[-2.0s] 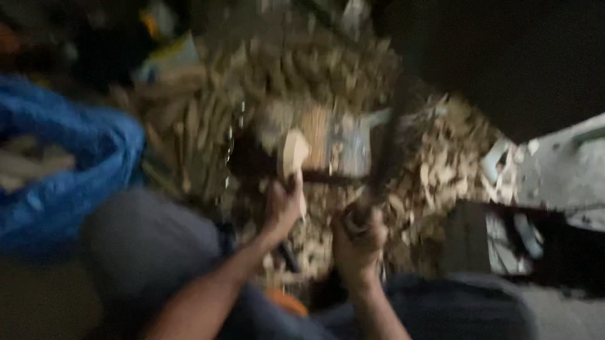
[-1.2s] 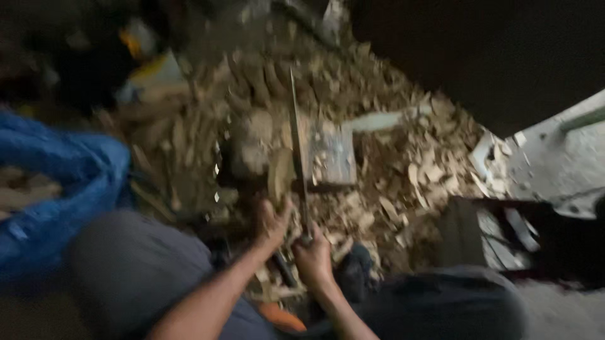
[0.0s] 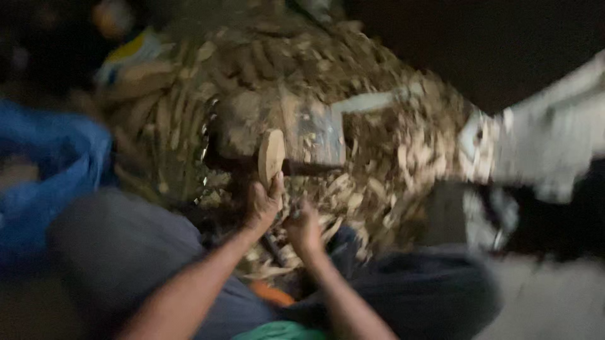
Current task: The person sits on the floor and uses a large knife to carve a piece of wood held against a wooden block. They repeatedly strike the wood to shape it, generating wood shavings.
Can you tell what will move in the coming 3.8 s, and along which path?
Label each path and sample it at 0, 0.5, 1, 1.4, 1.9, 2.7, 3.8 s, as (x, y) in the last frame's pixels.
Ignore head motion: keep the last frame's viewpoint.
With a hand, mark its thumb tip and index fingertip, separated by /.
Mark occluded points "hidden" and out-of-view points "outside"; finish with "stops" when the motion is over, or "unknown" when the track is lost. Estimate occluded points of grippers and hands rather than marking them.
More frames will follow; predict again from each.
large knife with orange handle: (295, 161) (292, 170) (291, 164) (358, 156) (348, 146) (286, 176) (289, 153)
carved wooden handle with metal ferrule: (271, 161) (268, 166) (272, 168) (267, 171) (265, 168) (263, 178) (268, 155)
left hand: (281, 187)/(266, 197) (275, 184)/(265, 177) (279, 181)/(258, 174) (273, 190)/(258, 189) (269, 185)/(261, 186) (272, 189)/(263, 189) (273, 172)/(266, 169)
right hand: (295, 220)/(300, 197) (287, 232)/(293, 220) (284, 231)/(289, 215) (310, 222)/(320, 219) (325, 212)/(320, 214) (278, 240)/(281, 232) (279, 218)/(282, 211)

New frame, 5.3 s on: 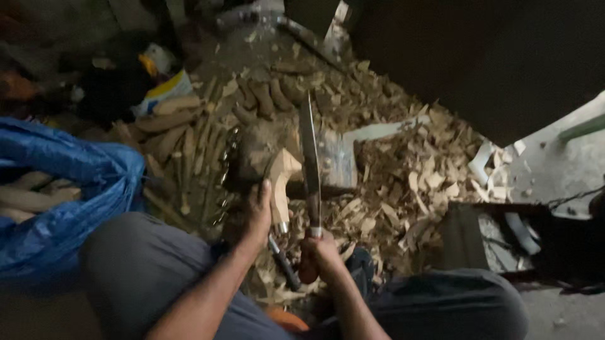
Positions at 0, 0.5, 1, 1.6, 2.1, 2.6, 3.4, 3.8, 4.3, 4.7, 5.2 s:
large knife with orange handle: (313, 179) (315, 177) (315, 174) (318, 181) (314, 158) (375, 155) (302, 171) (379, 161) (381, 160) (311, 147) (309, 162)
carved wooden handle with metal ferrule: (279, 187) (278, 188) (265, 157) (270, 163) (280, 150) (278, 154) (281, 152) (283, 148) (278, 152) (278, 145) (281, 153)
left hand: (266, 186)/(273, 190) (261, 179)/(276, 173) (263, 182)/(279, 160) (278, 158)/(263, 140) (273, 129)/(278, 129) (274, 121)/(268, 133) (278, 121)/(274, 139) (279, 119)/(273, 129) (272, 123)/(269, 135) (273, 114)/(272, 119) (275, 119)/(268, 134)
right hand: (303, 241)/(309, 239) (303, 237)/(310, 237) (299, 238)/(304, 239) (308, 239)/(312, 234) (308, 231)/(311, 229) (326, 228)/(332, 227) (301, 233)/(308, 216) (317, 222)/(324, 214) (323, 230)/(327, 231) (310, 218)/(311, 212) (304, 226)/(306, 231)

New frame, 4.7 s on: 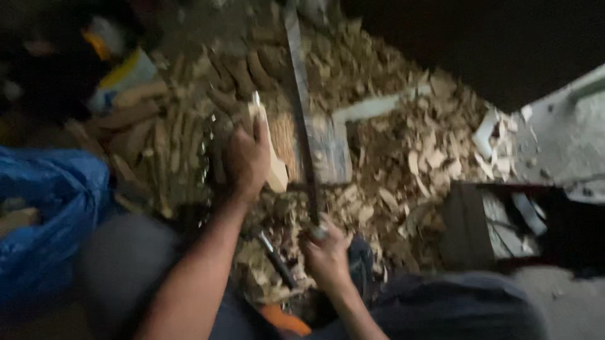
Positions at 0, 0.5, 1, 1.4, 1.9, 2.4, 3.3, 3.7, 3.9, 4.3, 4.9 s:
large knife with orange handle: (306, 146) (304, 163) (303, 157) (302, 169) (304, 168) (315, 177) (303, 160) (291, 174) (297, 181) (303, 155) (296, 163)
carved wooden handle with metal ferrule: (268, 146) (273, 153) (276, 153) (276, 150) (279, 140) (280, 161) (264, 186) (247, 221) (258, 214) (262, 189) (252, 188)
left hand: (262, 113)/(261, 116) (264, 116)/(258, 131) (269, 120)/(265, 130) (270, 118)/(271, 148) (274, 104)/(256, 103) (277, 162)/(274, 131) (283, 192)/(276, 178) (276, 209)/(265, 201) (280, 210)/(272, 200) (280, 197)/(271, 184) (272, 192)/(265, 183)
right hand: (307, 224)/(308, 217) (301, 232)/(303, 238) (303, 241)/(303, 243) (294, 230)/(299, 217) (292, 236)/(297, 225) (299, 240)/(303, 239) (307, 231)/(312, 221) (299, 249)/(304, 234) (296, 239)/(306, 224) (307, 236)/(311, 235) (305, 241)/(310, 232)

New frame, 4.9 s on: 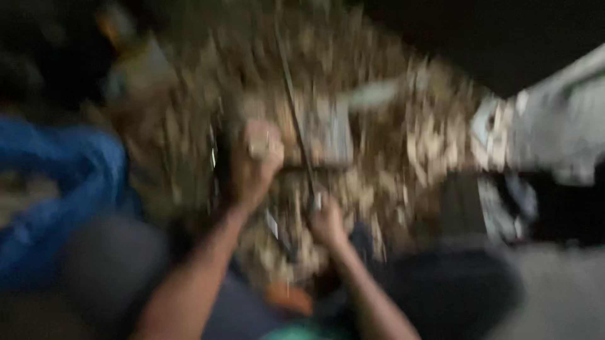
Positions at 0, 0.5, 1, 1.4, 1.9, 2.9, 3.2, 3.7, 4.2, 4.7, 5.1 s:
large knife with orange handle: (299, 132) (293, 124) (284, 143) (326, 119) (323, 102) (289, 129) (300, 130) (307, 126) (297, 164) (290, 135) (435, 73)
carved wooden handle with metal ferrule: (260, 146) (260, 140) (261, 177) (270, 140) (255, 128) (263, 154) (267, 146) (277, 143) (263, 148) (259, 126) (267, 138)
left hand: (278, 151)/(272, 141) (269, 148)/(257, 132) (254, 169)/(263, 169) (279, 163)/(264, 130) (268, 148)/(254, 114) (273, 156)/(267, 134) (272, 161)/(264, 128) (282, 162)/(276, 130) (270, 145)/(249, 112) (271, 144)/(257, 110) (278, 157)/(261, 125)
right hand: (308, 206)/(313, 198) (310, 193)/(321, 170) (314, 202)/(325, 183) (314, 211)/(320, 207) (316, 214)/(323, 205) (308, 197)/(303, 188) (304, 214)/(302, 190) (311, 218)/(316, 200) (306, 208)/(309, 193) (306, 207)/(309, 180) (335, 209)/(347, 193)

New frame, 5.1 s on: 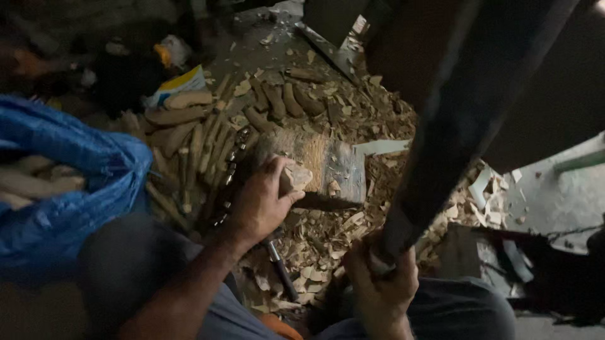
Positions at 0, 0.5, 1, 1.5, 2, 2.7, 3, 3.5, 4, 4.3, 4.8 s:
large knife with orange handle: (449, 142) (326, 154) (321, 168) (316, 180) (327, 201) (316, 174) (371, 191) (368, 136) (326, 180) (310, 172) (309, 166)
carved wooden handle with metal ferrule: (294, 178) (295, 179) (290, 185) (296, 192) (296, 184) (287, 189) (287, 186) (269, 158) (280, 196) (276, 207) (266, 218)
left hand: (302, 196)/(290, 165) (300, 192)/(291, 160) (297, 203)/(287, 171) (286, 198)/(293, 165) (300, 199)/(291, 172) (282, 202)/(283, 177) (295, 202)/(286, 175) (280, 170)/(270, 147) (263, 162)/(281, 155) (262, 169)/(283, 163) (253, 180)/(275, 167)
right hand: (352, 251)/(365, 236) (331, 245)/(333, 231) (318, 268)/(321, 241) (321, 239)/(324, 220) (323, 257)/(326, 239) (318, 260)/(318, 237) (337, 247)/(340, 246) (348, 228)/(354, 227) (320, 234)/(329, 222) (310, 227)/(322, 202) (300, 220)/(318, 199)

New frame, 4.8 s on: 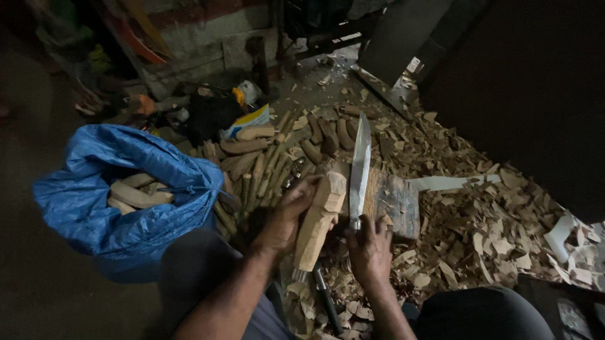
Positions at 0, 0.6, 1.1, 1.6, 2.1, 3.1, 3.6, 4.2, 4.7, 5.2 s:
large knife with orange handle: (358, 184) (354, 182) (354, 182) (354, 182) (354, 182) (354, 182) (354, 182) (354, 182) (354, 182) (371, 177)
carved wooden handle with metal ferrule: (318, 222) (349, 241) (339, 206) (328, 209) (332, 209) (333, 211) (340, 206) (343, 202) (340, 205) (331, 196)
left hand: (309, 188)/(328, 180) (336, 212)/(363, 232) (319, 185)/(322, 171) (314, 183)/(319, 172) (320, 193)/(328, 176) (327, 199)/(335, 182) (330, 203)/(330, 182) (335, 205)/(337, 184) (337, 218)/(336, 188) (336, 205)/(329, 184)
right hand: (348, 234)/(366, 215) (381, 231)/(384, 203) (363, 240)/(368, 217) (334, 255)/(346, 222) (334, 252)/(349, 221) (340, 258)/(341, 222) (363, 238)/(382, 213) (347, 242)/(374, 210) (343, 241)/(369, 212) (364, 234)/(379, 219)

